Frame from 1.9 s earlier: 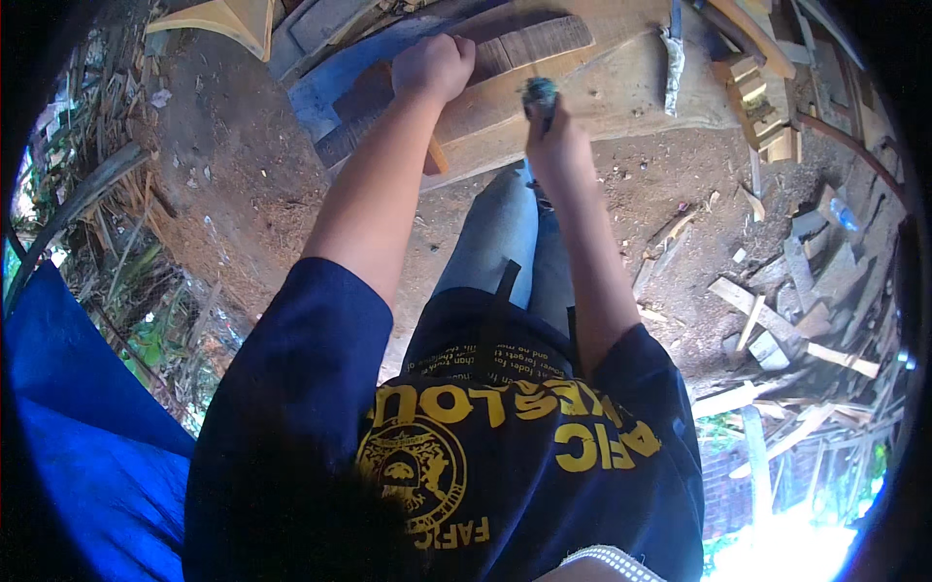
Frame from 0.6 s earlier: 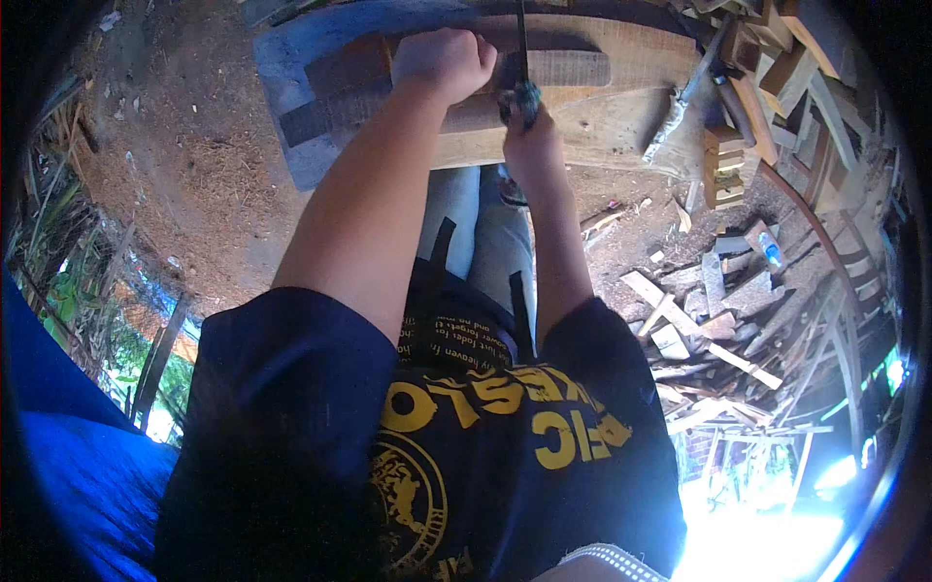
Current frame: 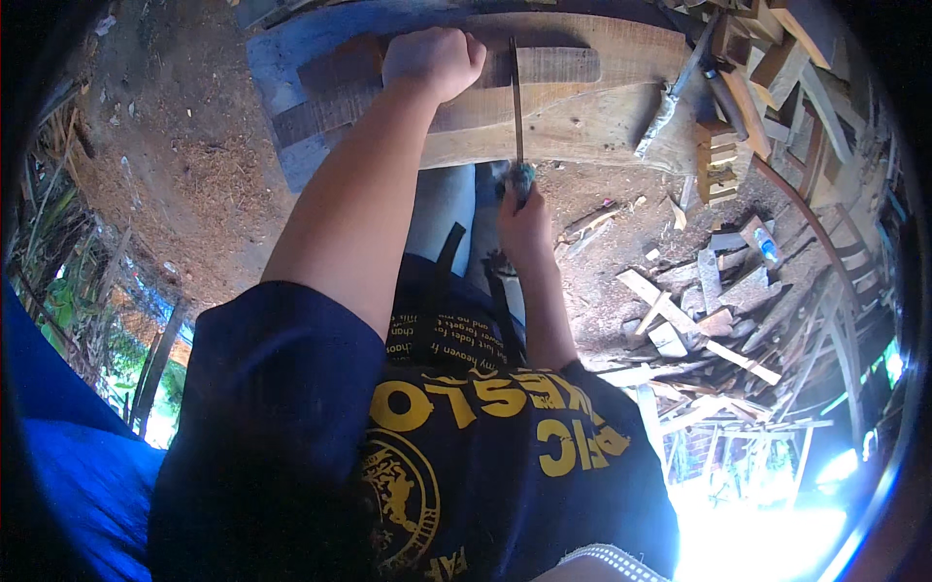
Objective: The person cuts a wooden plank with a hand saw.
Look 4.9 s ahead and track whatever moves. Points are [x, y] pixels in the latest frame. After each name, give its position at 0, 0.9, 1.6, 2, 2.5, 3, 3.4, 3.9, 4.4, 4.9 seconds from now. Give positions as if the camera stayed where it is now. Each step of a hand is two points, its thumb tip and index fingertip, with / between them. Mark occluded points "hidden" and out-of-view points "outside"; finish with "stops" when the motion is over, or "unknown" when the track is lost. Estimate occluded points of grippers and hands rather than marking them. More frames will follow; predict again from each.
hand saw with green wrapped handle: [518, 138] [518, 100] [527, 137] [523, 128] [531, 69] [521, 137] [521, 140] [520, 134] [523, 84] [520, 133]
right hand: [510, 173]/[514, 168] [513, 141]/[520, 142] [511, 169]/[516, 163] [510, 168]/[519, 161] [512, 120]/[517, 115] [507, 177]/[517, 160] [505, 185]/[517, 171] [508, 174]/[514, 158] [500, 134]/[508, 131] [503, 183]/[511, 176]

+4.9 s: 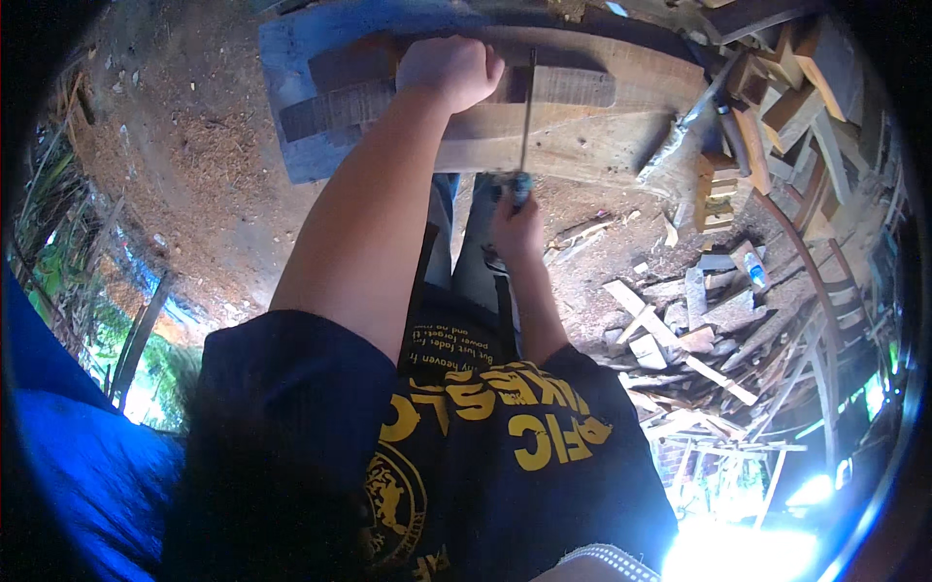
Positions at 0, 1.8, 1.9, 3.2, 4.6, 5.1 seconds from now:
hand saw with green wrapped handle: [524, 145] [529, 143] [537, 99] [528, 128] [532, 108] [525, 112]
right hand: [503, 194]/[510, 187] [510, 185]/[516, 181] [514, 158]/[519, 157] [514, 163]/[517, 164] [513, 150]/[514, 155] [507, 158]/[510, 153]

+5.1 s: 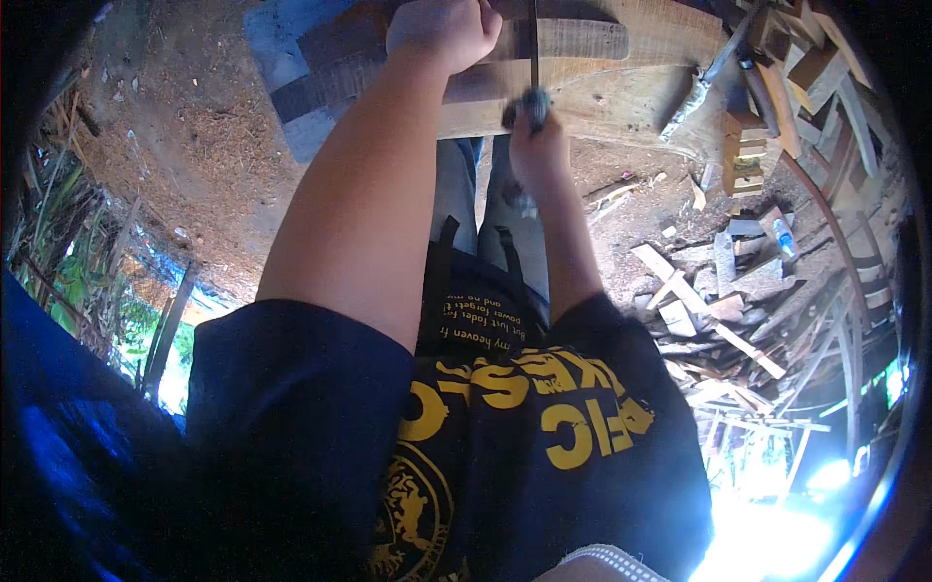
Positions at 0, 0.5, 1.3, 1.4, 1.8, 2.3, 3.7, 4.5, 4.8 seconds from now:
hand saw with green wrapped handle: [534, 70] [534, 110] [536, 110] [540, 91] [539, 101] [529, 114] [540, 123] [536, 106] [537, 68]
right hand: [519, 119]/[522, 114] [521, 148]/[525, 145] [522, 143]/[524, 136] [528, 124]/[527, 118] [527, 133]/[527, 129] [518, 165]/[525, 157] [520, 154]/[525, 146] [521, 138]/[521, 137] [523, 121]/[524, 123]

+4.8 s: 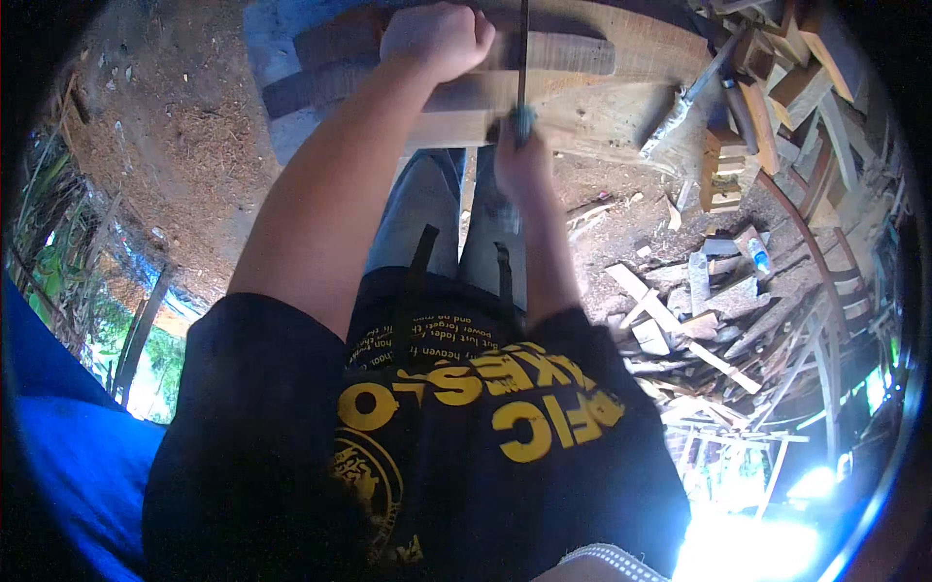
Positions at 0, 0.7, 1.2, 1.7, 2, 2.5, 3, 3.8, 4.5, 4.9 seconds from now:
hand saw with green wrapped handle: [521, 81] [518, 89] [524, 80] [525, 79] [523, 48] [520, 116] [513, 127] [504, 114] [513, 78] [507, 74]
left hand: [484, 26]/[454, 36] [477, 24]/[453, 45] [483, 23]/[457, 43] [481, 22]/[456, 44] [483, 21]/[457, 48] [478, 16]/[458, 30] [467, 18]/[452, 22] [462, 20]/[448, 23] [469, 22]/[458, 11] [470, 24]/[462, 2]
right hand: [504, 133]/[505, 136] [502, 124]/[497, 129] [505, 116]/[505, 118] [501, 130]/[505, 128] [506, 107]/[507, 104] [501, 148]/[507, 144] [501, 171]/[506, 174] [491, 145]/[494, 144] [496, 124]/[502, 126] [496, 119]/[499, 122]

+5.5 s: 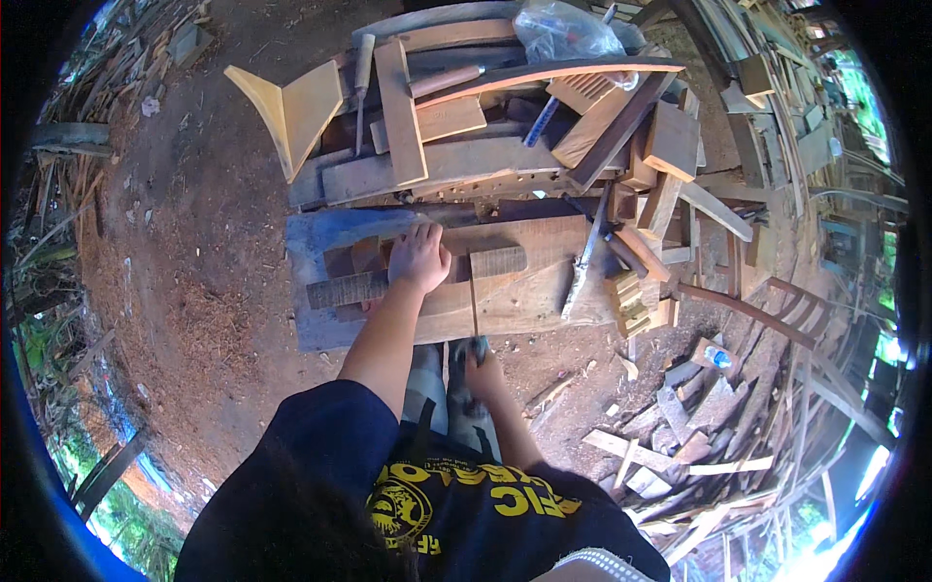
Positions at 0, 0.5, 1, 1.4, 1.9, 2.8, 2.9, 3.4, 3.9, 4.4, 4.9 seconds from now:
hand saw with green wrapped handle: [476, 320] [470, 271] [467, 273] [471, 275] [472, 302] [469, 313] [466, 281] [470, 293] [470, 299] [465, 312] [464, 272]
right hand: [464, 348]/[467, 348] [462, 312]/[460, 313] [458, 309]/[459, 314] [461, 312]/[461, 315] [462, 324]/[464, 325] [463, 336]/[467, 336] [463, 315]/[465, 315] [462, 323]/[465, 324] [461, 327]/[460, 328] [459, 331]/[463, 332] [458, 311]/[459, 314]

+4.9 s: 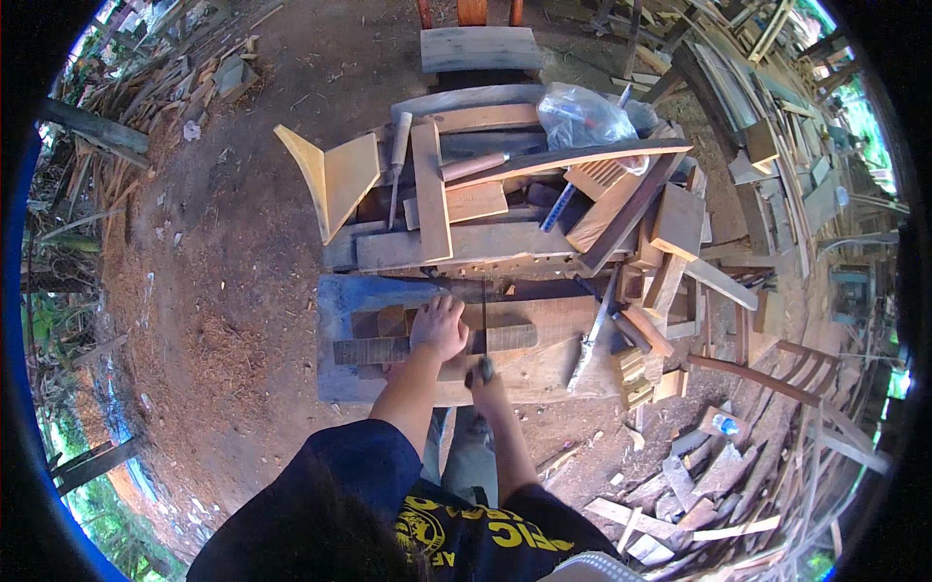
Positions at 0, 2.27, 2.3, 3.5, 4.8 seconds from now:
hand saw with green wrapped handle: [485, 342] [491, 386] [491, 384] [488, 371] [487, 344]
right hand: [476, 377]/[476, 380] [480, 403]/[479, 405] [481, 403]/[480, 405] [479, 395]/[479, 399] [475, 381]/[474, 382]

